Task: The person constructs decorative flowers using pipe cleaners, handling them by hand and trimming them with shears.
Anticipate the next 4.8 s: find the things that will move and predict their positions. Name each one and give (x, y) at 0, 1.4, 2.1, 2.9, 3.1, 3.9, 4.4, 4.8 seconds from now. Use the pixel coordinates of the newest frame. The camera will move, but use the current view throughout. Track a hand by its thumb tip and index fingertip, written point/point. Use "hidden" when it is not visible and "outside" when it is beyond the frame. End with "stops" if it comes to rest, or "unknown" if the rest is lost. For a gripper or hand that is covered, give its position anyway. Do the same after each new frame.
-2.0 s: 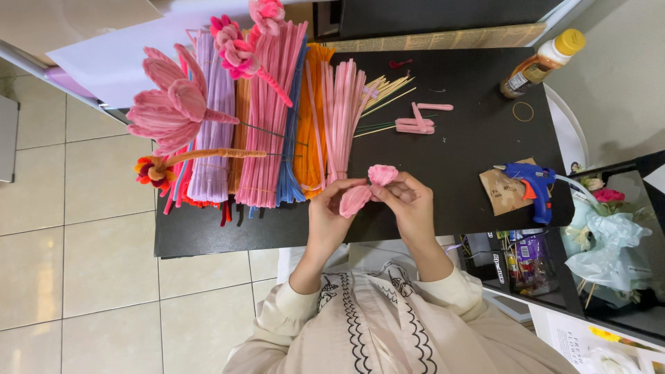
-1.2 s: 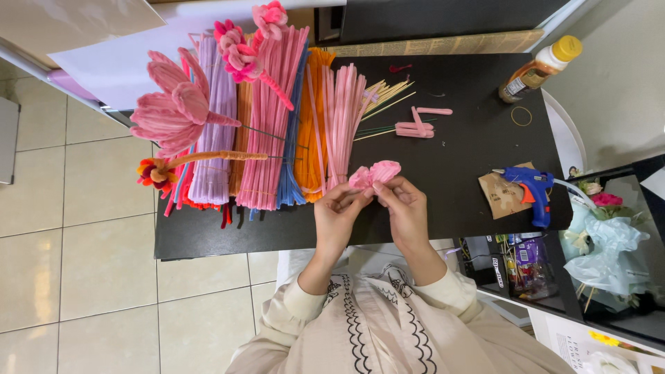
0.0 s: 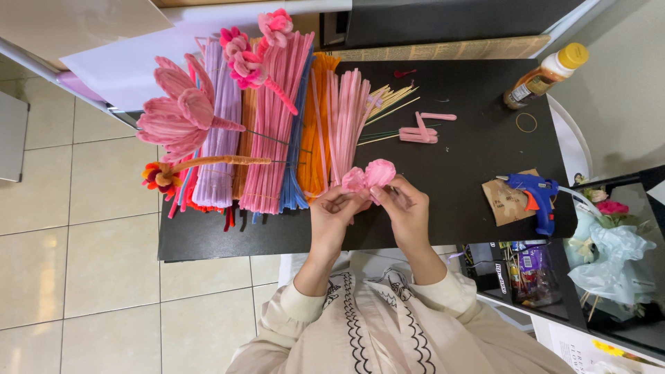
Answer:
pink pipe cleaner petal piece: (369, 179) (369, 198) (391, 192) (408, 157) (404, 154) (396, 150) stops
small dark red pipe cleaner scrap: (404, 73) (404, 73) (404, 73) (404, 73) (404, 73) (399, 71) (381, 54) (340, 189)
left hand: (369, 194)/(362, 190) (375, 208)/(370, 199) (383, 203)/(376, 195) (363, 203)/(357, 179) (355, 204)/(360, 186) (347, 215)/(359, 212) (327, 218)/(341, 217) (336, 214)/(329, 190)
right hand: (373, 190)/(375, 188) (379, 209)/(384, 193) (382, 208)/(386, 195) (414, 171)/(414, 163) (411, 175)/(412, 167) (408, 61)/(395, 63) (384, 54)/(382, 59) (357, 187)/(350, 178)

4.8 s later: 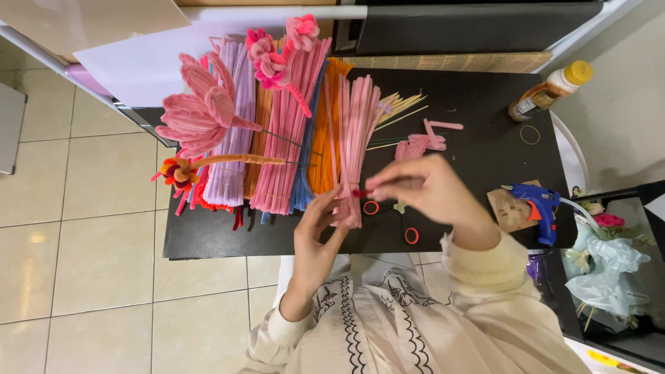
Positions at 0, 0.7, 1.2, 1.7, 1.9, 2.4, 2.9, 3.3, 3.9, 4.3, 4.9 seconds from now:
small dark red pipe cleaner scrap: (359, 193) (444, 172) (433, 166) (442, 173) stops
dark red pipe cleaner: (241, 218) (241, 218) (239, 218) (262, 243) (267, 257) (322, 272) (374, 262) (378, 261) (386, 258) (392, 250) (390, 261)
left hand: (351, 218)/(346, 194) (234, 239)/(233, 226) (241, 224)/(231, 223) (284, 290)/(284, 290) (303, 318)/(309, 313) (277, 235)/(273, 214) (359, 220)/(374, 201) (371, 216)/(381, 196) (374, 207)/(379, 184) (377, 193)/(380, 168) (388, 204)/(387, 176)
right hand: (375, 192)/(369, 183) (449, 189)/(453, 179) (438, 175)/(440, 170) (316, 251)/(295, 243) (284, 285)/(270, 281) (371, 292)/(373, 294) (378, 233)/(382, 225) (379, 228)/(380, 222) (394, 216)/(381, 219) (411, 210)/(382, 214) (388, 211)/(366, 211)

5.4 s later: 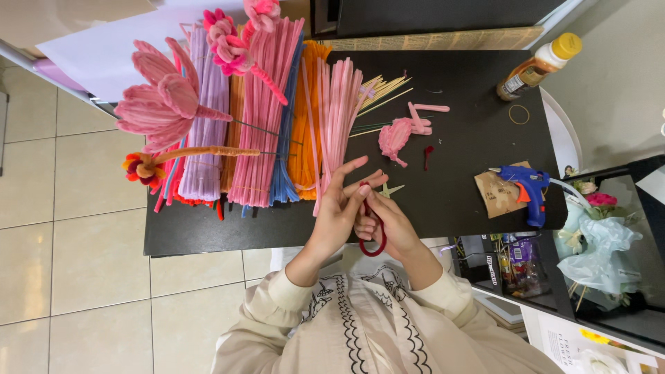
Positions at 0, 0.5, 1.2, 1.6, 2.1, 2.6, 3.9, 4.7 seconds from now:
dark red pipe cleaner: (376, 247) (380, 244) (365, 200) (353, 188) (346, 178) (355, 168) (348, 182) (361, 202)
scissors with orange and black handles: (387, 192) (387, 192) (387, 192) (387, 192) (391, 198) (392, 219) (394, 189) (402, 177)
left hand: (367, 189)/(366, 158) (369, 185)/(371, 157) (358, 161)/(352, 144) (338, 144)/(332, 129) (327, 136)/(322, 121) (339, 132)/(335, 119) (316, 159)/(304, 153) (335, 163)/(324, 151)
right hand: (369, 191)/(360, 212) (372, 188)/(364, 209) (376, 223)/(373, 244) (400, 206)/(405, 203) (387, 220)/(411, 210) (404, 251)/(406, 237) (405, 207)/(411, 195) (393, 190)/(398, 185)

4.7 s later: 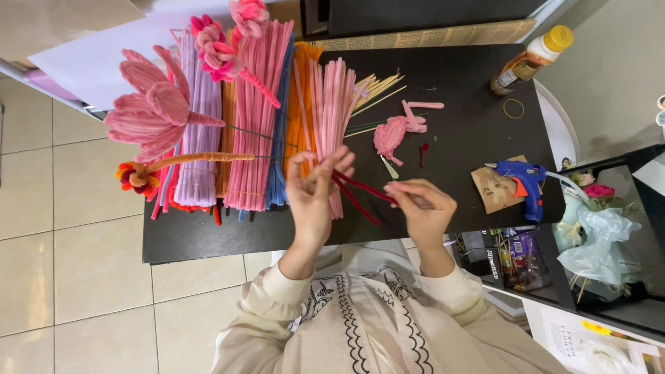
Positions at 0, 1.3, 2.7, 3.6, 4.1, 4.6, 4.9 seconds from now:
dark red pipe cleaner: (355, 203) (288, 223) (392, 208) (376, 214) (376, 223) (380, 220) (376, 213)
half-length dark red pipe cleaner piece: (364, 187) (311, 236) (386, 189) stops
left hand: (328, 165)/(317, 153) (241, 182)/(222, 175) (360, 226)/(355, 207) (378, 204)/(368, 182) (376, 202)/(366, 190) (377, 204)/(353, 181) (373, 197)/(347, 176)
right hand: (388, 190)/(392, 184) (458, 203)/(468, 220) (431, 202)/(424, 202) (377, 209)/(380, 200) (376, 209)/(377, 203) (378, 211)/(373, 212) (379, 215)/(370, 215)

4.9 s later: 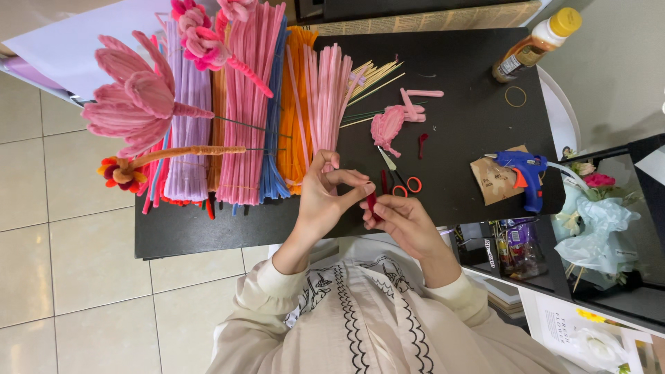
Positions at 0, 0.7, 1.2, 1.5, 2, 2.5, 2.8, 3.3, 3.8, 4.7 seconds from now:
dark red pipe cleaner: (373, 206) (371, 196) (346, 205) (342, 183) (360, 176) (376, 202) (387, 187) (349, 177) (367, 213) (383, 177)
half-length dark red pipe cleaner piece: (383, 182) (383, 182) (388, 209) (353, 167) stops
scissors with orange and black handles: (395, 172) (395, 172) (395, 172) (396, 173) (426, 198) (380, 217) (387, 190) (393, 181) (382, 186) (382, 186)
left hand: (370, 190)/(343, 168) (369, 181)/(335, 162) (348, 196)/(316, 172) (336, 165)/(307, 157) (363, 174)/(326, 172) (380, 192)/(348, 202) (399, 221)/(373, 239) (330, 161)/(302, 174) (361, 188)/(337, 185) (378, 179)/(376, 172)
right hand: (376, 207)/(368, 208) (374, 214)/(370, 204) (391, 221)/(395, 216) (400, 185)/(411, 185) (405, 232)/(412, 210) (368, 237)/(377, 216) (379, 219)/(384, 211) (404, 196)/(408, 187) (378, 225)/(370, 226) (397, 181)/(400, 182)

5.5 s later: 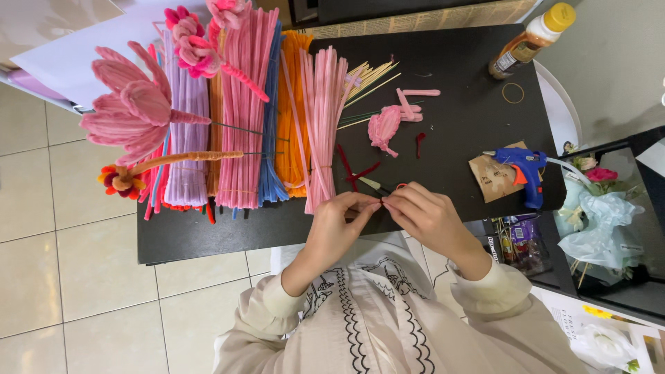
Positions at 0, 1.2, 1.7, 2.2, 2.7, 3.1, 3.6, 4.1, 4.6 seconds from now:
dark red pipe cleaner: (380, 202) (380, 212) (373, 200) (373, 193) (379, 201) (381, 202) (381, 192) (375, 189) (382, 214)
left hand: (375, 209)/(379, 201) (378, 219)/(384, 211) (374, 197)/(371, 187) (358, 204)/(357, 189) (375, 208)/(383, 206) (378, 208)/(382, 200) (371, 201)/(379, 193) (367, 197)/(370, 188) (370, 212)/(375, 211)
right hand: (386, 201)/(387, 203) (390, 215)/(387, 215) (378, 213)/(378, 204) (397, 194)/(393, 189) (385, 203)/(383, 199) (386, 202)/(382, 199) (389, 191)/(387, 195) (377, 192)/(378, 189) (390, 213)/(385, 217)

